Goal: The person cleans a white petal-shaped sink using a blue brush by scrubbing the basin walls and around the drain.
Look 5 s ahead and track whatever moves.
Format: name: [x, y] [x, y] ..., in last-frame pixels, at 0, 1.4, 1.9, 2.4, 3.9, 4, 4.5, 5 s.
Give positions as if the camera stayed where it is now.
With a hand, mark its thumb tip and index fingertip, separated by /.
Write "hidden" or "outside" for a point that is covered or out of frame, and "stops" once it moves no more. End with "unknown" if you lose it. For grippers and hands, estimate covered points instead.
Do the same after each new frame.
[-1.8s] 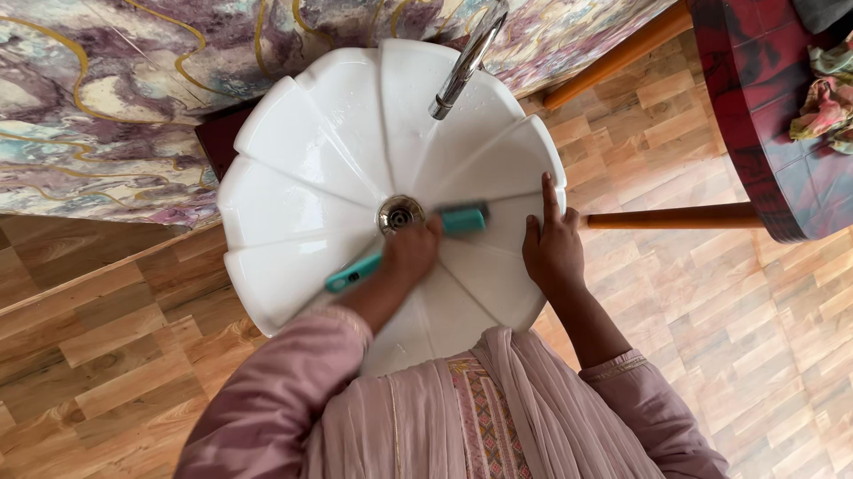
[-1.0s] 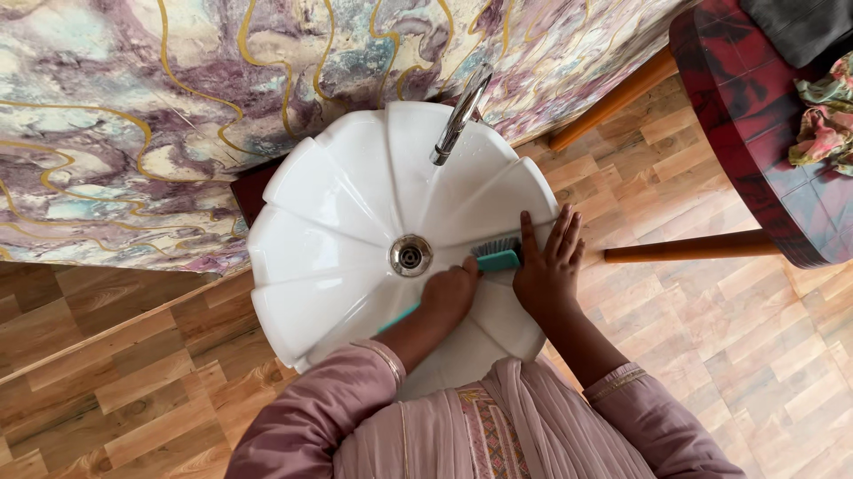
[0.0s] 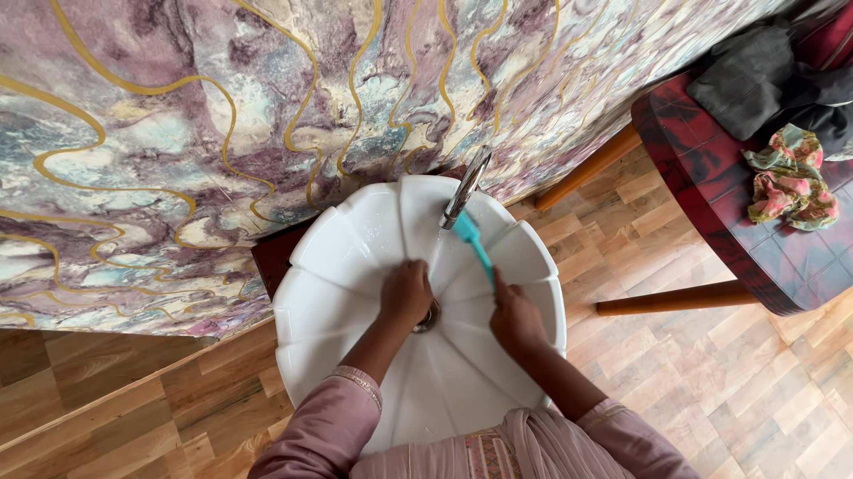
turquoise long-handled scrub brush: [489, 269] [469, 299] [463, 304] [473, 301] [431, 261] [431, 240] [419, 290] [472, 285]
left hand: [429, 275]/[424, 263] [439, 242]/[434, 228] [447, 225]/[439, 215] [452, 243]/[452, 239] [418, 306]/[399, 270] [417, 307]/[399, 271] [445, 347]/[410, 315] [455, 351]/[419, 320]
right hand: [503, 304]/[498, 268] [479, 310]/[460, 308] [474, 306]/[460, 315] [482, 303]/[468, 313] [433, 283]/[421, 256] [442, 261]/[434, 236] [430, 288]/[415, 276] [474, 288]/[458, 272]

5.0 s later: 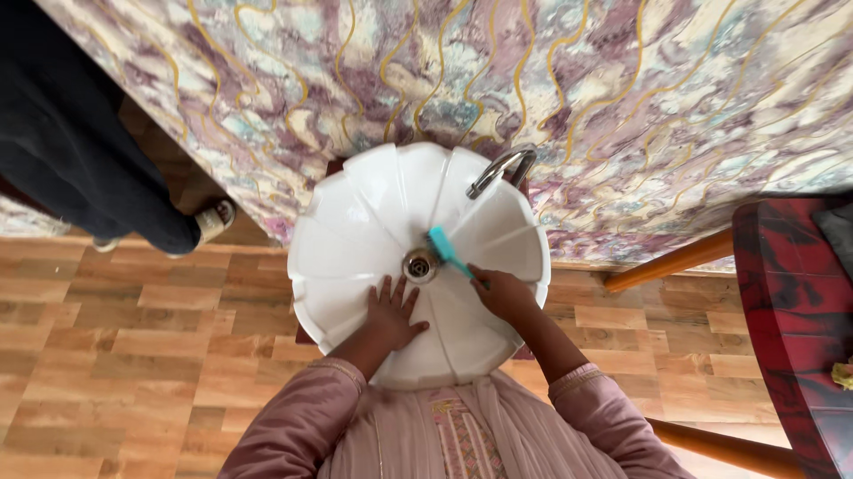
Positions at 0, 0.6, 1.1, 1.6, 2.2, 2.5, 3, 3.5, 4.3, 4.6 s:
turquoise long-handled scrub brush: [472, 275] [487, 215] [448, 273] [450, 281] [431, 308] [500, 272] [492, 291] [470, 350] [533, 298] [486, 319]
left hand: [429, 325]/[417, 286] [420, 324]/[412, 284] [421, 323]/[413, 282] [421, 322]/[412, 281] [419, 317]/[410, 277] [420, 316]/[412, 277] [420, 319]/[411, 280] [419, 320]/[410, 280] [418, 322]/[410, 282] [391, 300]/[398, 273]
right hand: [472, 278]/[467, 260] [481, 232]/[484, 206] [449, 285]/[445, 261] [451, 299]/[453, 270] [448, 328]/[438, 294] [506, 309]/[503, 264] [496, 319]/[494, 284] [486, 349]/[475, 330] [522, 314]/[513, 307] [483, 327]/[473, 316]

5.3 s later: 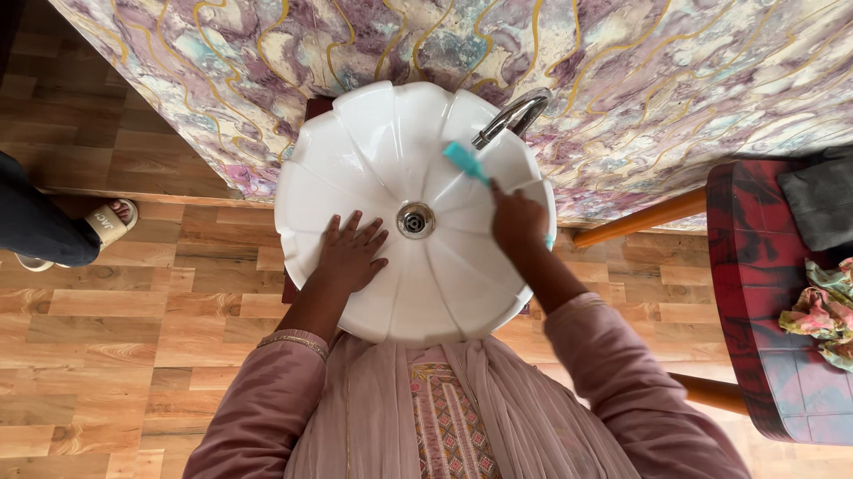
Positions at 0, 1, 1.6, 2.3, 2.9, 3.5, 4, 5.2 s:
turquoise long-handled scrub brush: [496, 192] [442, 258] [465, 306] [490, 227] [467, 222] [444, 312] [390, 276] [360, 313]
left hand: [384, 260]/[384, 231] [371, 247]/[378, 215] [365, 239]/[364, 206] [356, 243]/[367, 212] [369, 233]/[369, 209] [368, 230]/[365, 208] [382, 230]/[353, 216] [399, 305]/[412, 285]
right hand: [503, 208]/[494, 179] [455, 267]/[444, 260] [486, 320]/[461, 301] [496, 240]/[488, 219] [462, 228]/[462, 229] [452, 317]/[449, 316] [385, 280]/[385, 260] [466, 232]/[465, 231]

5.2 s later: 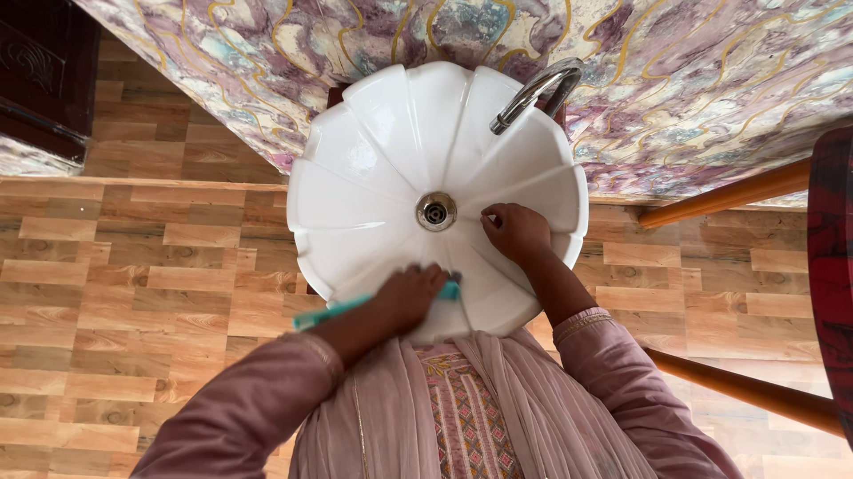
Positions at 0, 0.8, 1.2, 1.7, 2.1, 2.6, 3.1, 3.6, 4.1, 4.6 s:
turquoise long-handled scrub brush: [378, 303] [305, 269] [433, 319] [380, 225] [435, 287] [378, 120] [450, 240] [454, 218] [289, 146] [380, 272]
left hand: [418, 295]/[432, 275] [363, 265]/[368, 237] [489, 316]/[486, 292] [428, 201]/[429, 173] [501, 303]/[513, 273] [410, 76]/[408, 44] [506, 260]/[513, 242] [499, 212]/[502, 179] [341, 137]/[364, 110] [445, 288]/[459, 272]
right hand: [486, 220]/[487, 218] [484, 226]/[485, 224] [485, 224]/[485, 219] [508, 211]/[501, 201] [519, 198]/[514, 185] [532, 188]/[523, 180] [526, 191]/[518, 181] [521, 196]/[516, 186] [525, 193]/[517, 185] [518, 192]/[510, 184]

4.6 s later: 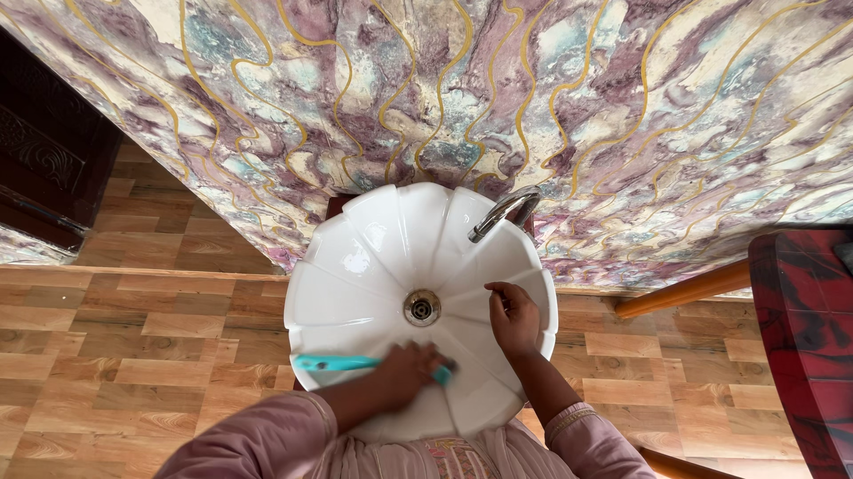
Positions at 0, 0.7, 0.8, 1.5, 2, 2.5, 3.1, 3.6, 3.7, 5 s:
turquoise long-handled scrub brush: [373, 363] [414, 320] [378, 271] [315, 333] [412, 382] [411, 355] [476, 299] [467, 321] [491, 300] [416, 331]
left hand: [433, 379]/[446, 364] [467, 340]/[480, 320] [424, 277]/[441, 250] [373, 352]/[391, 339] [475, 415]/[480, 386] [448, 337]/[452, 316] [439, 284]/[431, 272] [416, 298]/[415, 263] [413, 301]/[411, 264] [365, 265]/[368, 230]
right hand: [496, 293]/[489, 286] [500, 291]/[493, 284] [498, 295]/[491, 288] [498, 296]/[489, 288] [487, 296]/[481, 292] [483, 298]/[477, 292] [474, 317]/[473, 275] [459, 318]/[452, 291] [482, 301]/[481, 274] [442, 311]/[444, 284]

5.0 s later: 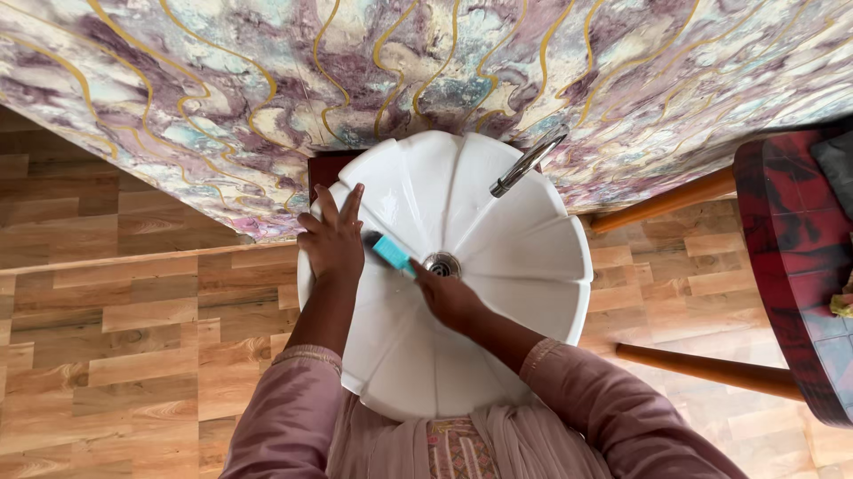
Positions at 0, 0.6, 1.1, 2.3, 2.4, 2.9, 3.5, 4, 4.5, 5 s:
turquoise long-handled scrub brush: [425, 281] [412, 230] [454, 233] [479, 221] [424, 252] [440, 264] [459, 217] [423, 250] [446, 212] [500, 275]
left hand: [359, 220]/[356, 179] [358, 213]/[353, 174] [380, 201]/[376, 160] [384, 194]/[378, 156] [386, 193]/[381, 154] [386, 199]/[379, 159] [389, 196]/[382, 158] stops
right hand: [450, 255]/[446, 226] [419, 214]/[424, 195] [444, 227]/[450, 210] [473, 210]/[473, 223] [416, 245]/[425, 257] [439, 262]/[447, 262] [451, 209]/[461, 219] [414, 255]/[423, 243] [438, 207]/[449, 217] [492, 280]/[507, 274]

